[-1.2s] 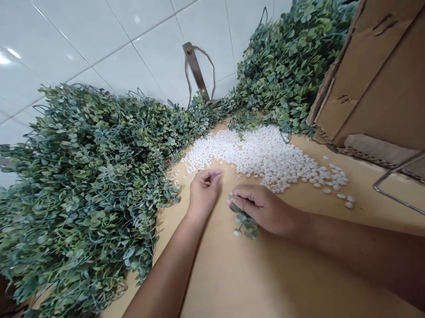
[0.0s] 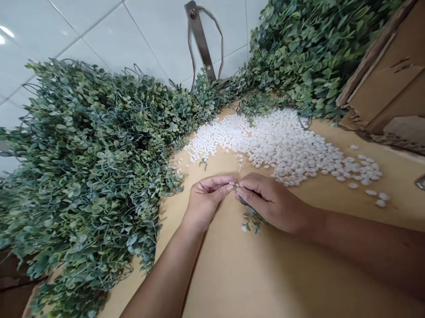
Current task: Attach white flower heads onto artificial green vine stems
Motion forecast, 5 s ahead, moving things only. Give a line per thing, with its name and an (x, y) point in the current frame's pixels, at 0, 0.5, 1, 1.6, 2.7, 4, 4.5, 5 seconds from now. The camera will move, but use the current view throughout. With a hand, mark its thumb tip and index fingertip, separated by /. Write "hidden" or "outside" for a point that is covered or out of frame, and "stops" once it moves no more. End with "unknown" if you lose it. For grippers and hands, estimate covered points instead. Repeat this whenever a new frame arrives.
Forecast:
green artificial vine sprig: (250, 212) (251, 210) (251, 210) (252, 210) (255, 215) (246, 198) (245, 194) (243, 189)
small white flower head: (232, 184) (233, 185) (233, 185) (232, 183) (239, 191) hidden hidden hidden
left hand: (238, 185)/(233, 180) (235, 189)/(235, 184) (234, 187)/(233, 182) (238, 187)/(232, 180) (240, 194)/(241, 191) (249, 211)/(252, 206) (256, 208)/(260, 202) (233, 187)/(227, 183)
right hand: (237, 189)/(250, 204) (239, 189)/(249, 202) (241, 187)/(258, 200) (241, 187)/(255, 199) (246, 194)/(258, 201) unknown

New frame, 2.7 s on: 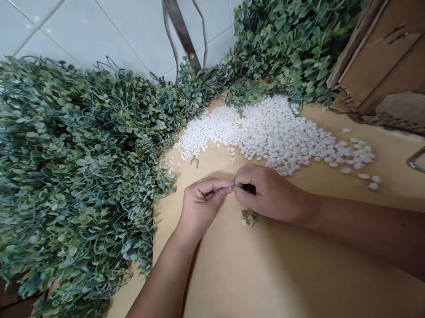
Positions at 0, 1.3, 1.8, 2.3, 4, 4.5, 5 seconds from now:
green artificial vine sprig: (249, 210) (239, 194) (237, 190) (234, 185) hidden hidden (248, 215)
left hand: (233, 190)/(234, 187) (243, 207)/(246, 201) (249, 204)/(254, 196) (225, 184)/(219, 180) (230, 192)/(230, 185) (235, 194)/(239, 185) (227, 196)/(231, 195)

